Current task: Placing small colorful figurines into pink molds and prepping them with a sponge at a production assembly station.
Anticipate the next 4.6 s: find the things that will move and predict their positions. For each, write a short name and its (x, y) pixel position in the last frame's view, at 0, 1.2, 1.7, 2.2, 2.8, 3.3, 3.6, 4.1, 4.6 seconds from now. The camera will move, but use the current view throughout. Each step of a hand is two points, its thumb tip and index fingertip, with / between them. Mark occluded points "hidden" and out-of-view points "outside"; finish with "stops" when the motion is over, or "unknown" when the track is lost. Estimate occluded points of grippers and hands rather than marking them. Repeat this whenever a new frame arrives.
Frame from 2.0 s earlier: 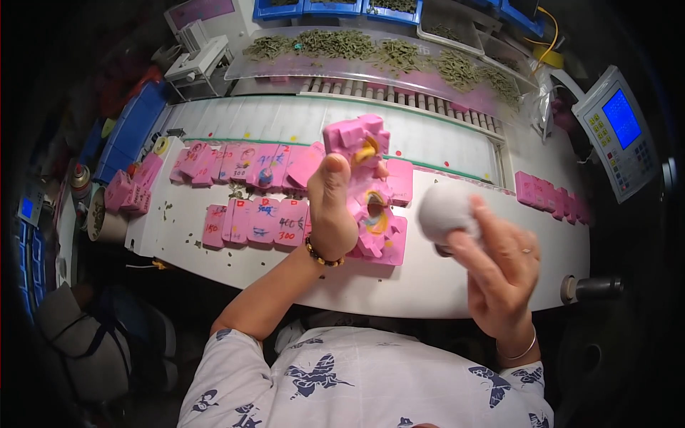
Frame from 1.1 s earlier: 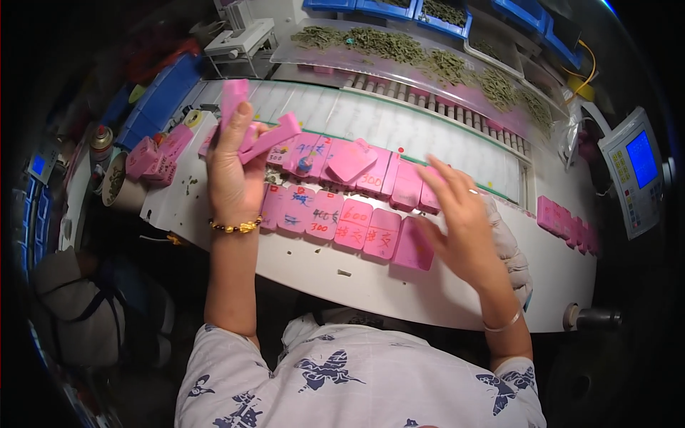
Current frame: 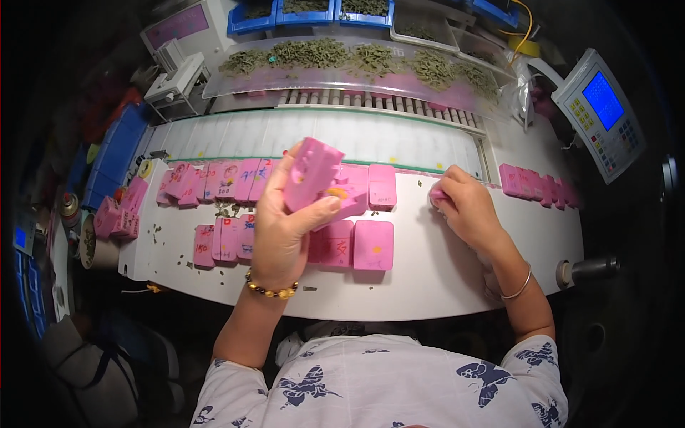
pink silicone mold: (316, 184) (400, 204) (411, 206) (411, 218) (387, 200) (399, 229) (415, 232) (423, 237) (424, 237)
small blue and yellow figurine: (438, 197) hidden hidden hidden hidden (412, 209) (431, 204) (427, 208) (420, 219)
left hand: (334, 202)/(311, 146) (392, 222)/(409, 187) (394, 227)/(414, 180) (386, 231)/(418, 177) (400, 236)/(392, 181) (409, 228)/(411, 206) (425, 274)/(416, 207) (421, 258)/(409, 197) (407, 237)/(403, 221)
right hand: (440, 192)/(442, 192) (414, 218)/(418, 194) (402, 219)/(401, 194) (418, 194)/(409, 191) (436, 195)/(426, 169) (427, 179)/(418, 171) (442, 162)/(423, 164) (441, 164)/(422, 178) (441, 175)/(418, 196)

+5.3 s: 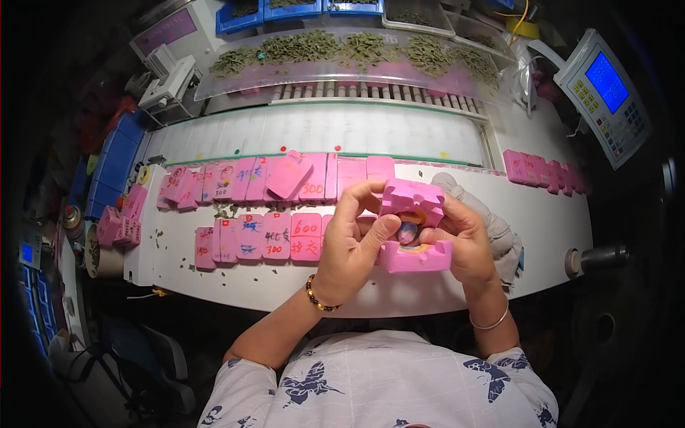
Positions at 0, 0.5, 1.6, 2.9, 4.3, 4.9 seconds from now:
pink silicone mold: (414, 227) (402, 215) (323, 144) (163, 135) stops
pink silicone mold: (380, 257) (380, 257) (380, 257) (444, 237) (440, 200) (415, 233)
left hand: (395, 219)/(387, 187) (368, 192)/(392, 192) (339, 163)/(319, 138) (420, 253)/(419, 208) (262, 177)/(244, 181) (412, 269)/(418, 191)
right hand: (417, 239)/(410, 195) (439, 209)/(410, 175) (421, 213)/(445, 157) (422, 269)/(429, 194) (450, 208)/(446, 168) (400, 272)/(417, 197)

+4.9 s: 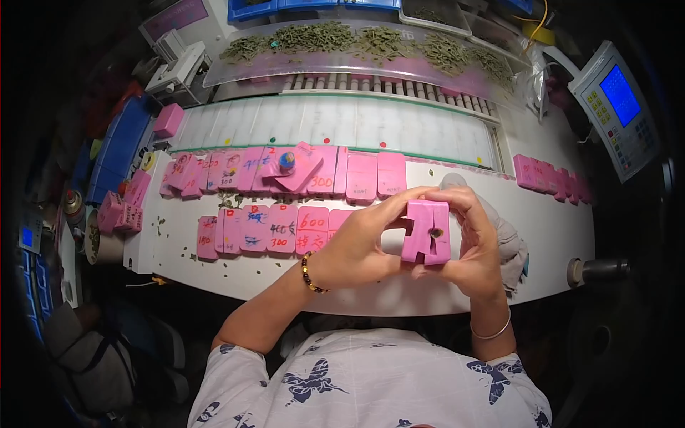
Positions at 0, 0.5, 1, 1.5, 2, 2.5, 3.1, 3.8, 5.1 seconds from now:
pink silicone mold: (426, 232) (413, 215) (387, 219) (393, 241) (404, 266) (397, 265) (392, 255) (248, 197) (410, 197)
olive green wax ring: hidden (405, 192) (387, 180) (414, 209) (438, 190) (435, 207) (422, 202) (269, 140) hidden
left hand: (420, 269)/(431, 190) (383, 181)/(415, 172) (356, 149)/(406, 169) (397, 170)/(421, 206) (419, 206)/(422, 216) (416, 222)/(420, 215) (404, 213)/(408, 204) (257, 143)/(264, 157) (377, 139)/(435, 167)
right hand: (408, 271)/(431, 196) (396, 259)/(420, 245) (382, 298)/(390, 271) (421, 230)/(419, 219) (459, 182)/(439, 184) (434, 209)/(439, 183) (421, 217)/(434, 176) (423, 216)/(416, 197) (401, 264)/(390, 248)

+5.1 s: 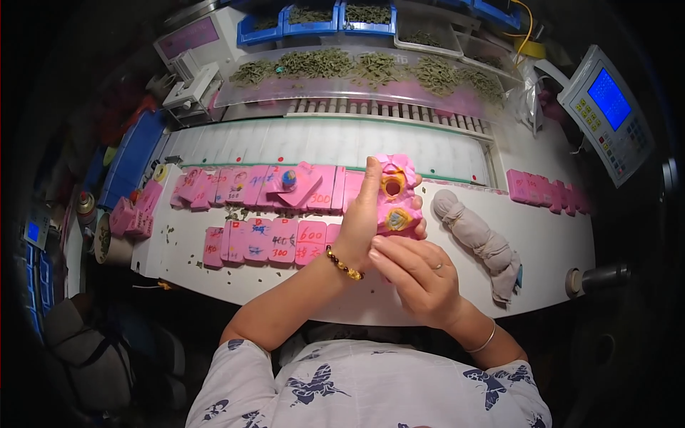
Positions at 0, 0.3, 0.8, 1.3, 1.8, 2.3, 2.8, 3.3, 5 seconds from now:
pink silicone mold: (396, 209) (386, 221) (392, 233) (364, 202) (342, 202) (337, 204) (249, 178) (241, 186) (396, 204)
gray cloth powder pouch: (481, 241) (467, 233) (430, 230) (396, 249) (444, 272) (407, 227) (429, 225) (482, 255) (482, 255)
small blue and yellow figurine: (289, 180) (289, 180) (289, 180) (289, 180) (289, 180) (289, 180) hidden hidden (398, 216)
left hand: (367, 157)/(422, 182) (368, 160)/(409, 185) (378, 174)/(411, 198) (337, 175)/(378, 180) (277, 187)/(342, 163) (293, 173)/(332, 154) (194, 156)/(229, 149) (215, 168)/(227, 167) (391, 237)/(383, 185)
right hand: (390, 272)/(378, 255) (452, 245)/(454, 206) (438, 237)/(406, 207) (414, 266)/(382, 244) (411, 281)/(383, 263) (430, 262)/(400, 233) (451, 238)/(420, 202) (298, 194)/(283, 165) (419, 230)/(418, 219)

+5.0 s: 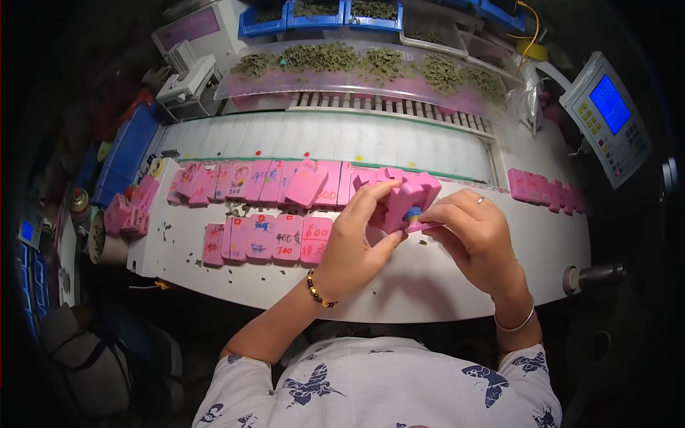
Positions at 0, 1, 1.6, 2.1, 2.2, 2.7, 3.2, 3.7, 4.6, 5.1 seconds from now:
pink silicone mold: (407, 203) (419, 218) (417, 211) (412, 207) (420, 203) (401, 220) (415, 232) (423, 240) (414, 244) (418, 245)
small blue and yellow figurine: (412, 215) hidden hidden hidden hidden hidden (430, 208) (444, 206) (429, 224) (434, 222)
left hand: (400, 236)/(394, 184) (413, 232)/(411, 203) (409, 226)/(403, 187) (408, 225)/(393, 181) (416, 229)/(395, 177) (408, 211)/(396, 193) (423, 242)/(413, 190) (421, 261)/(426, 215) (410, 229)/(408, 198) (411, 228)/(413, 196)
right hand: (430, 229)/(430, 219) (415, 234)/(422, 212) (433, 187)/(420, 196) (409, 206)/(419, 194) (425, 192)/(424, 188) (442, 198)/(436, 202) (451, 177)/(433, 184) (454, 178)/(428, 184) (450, 186)/(422, 195) (459, 180)/(413, 192)

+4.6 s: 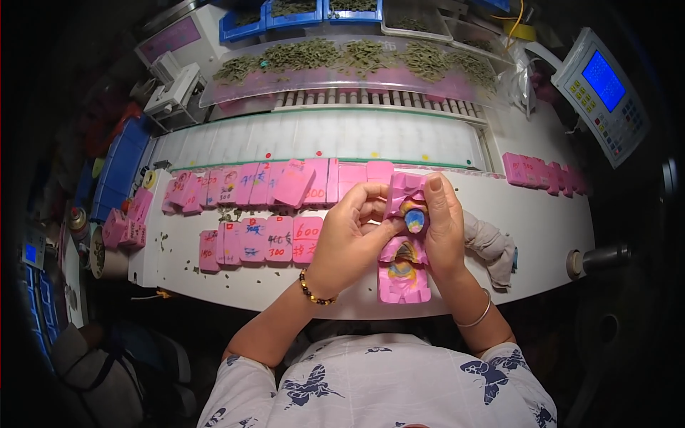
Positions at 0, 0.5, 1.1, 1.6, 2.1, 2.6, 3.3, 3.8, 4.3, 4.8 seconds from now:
pink silicone mold: (406, 238) (410, 238) (399, 243) (379, 197) (390, 213) (405, 221) (410, 222) (401, 237) (376, 209) (260, 128)
small blue and yellow figurine: (414, 217) (422, 214) (406, 226) (379, 196) (391, 210) hidden hidden hidden hidden hidden
left hand: (400, 223)/(396, 191) (401, 221)/(401, 189) (392, 206)/(402, 194) (360, 183)/(369, 167) (368, 186)/(375, 163) (392, 217)/(391, 178) (423, 259)/(411, 197) (387, 232)/(397, 207) (371, 224)/(368, 200) (271, 135)/(249, 129)
right hand: (438, 176)/(411, 186) (448, 168)/(401, 184) (428, 188)/(412, 206) (401, 266)/(423, 198) (417, 260)/(408, 254) (425, 243)/(424, 254) (422, 236)/(435, 223) (415, 257)/(428, 194) (410, 211)/(415, 154) (421, 220)/(426, 183)

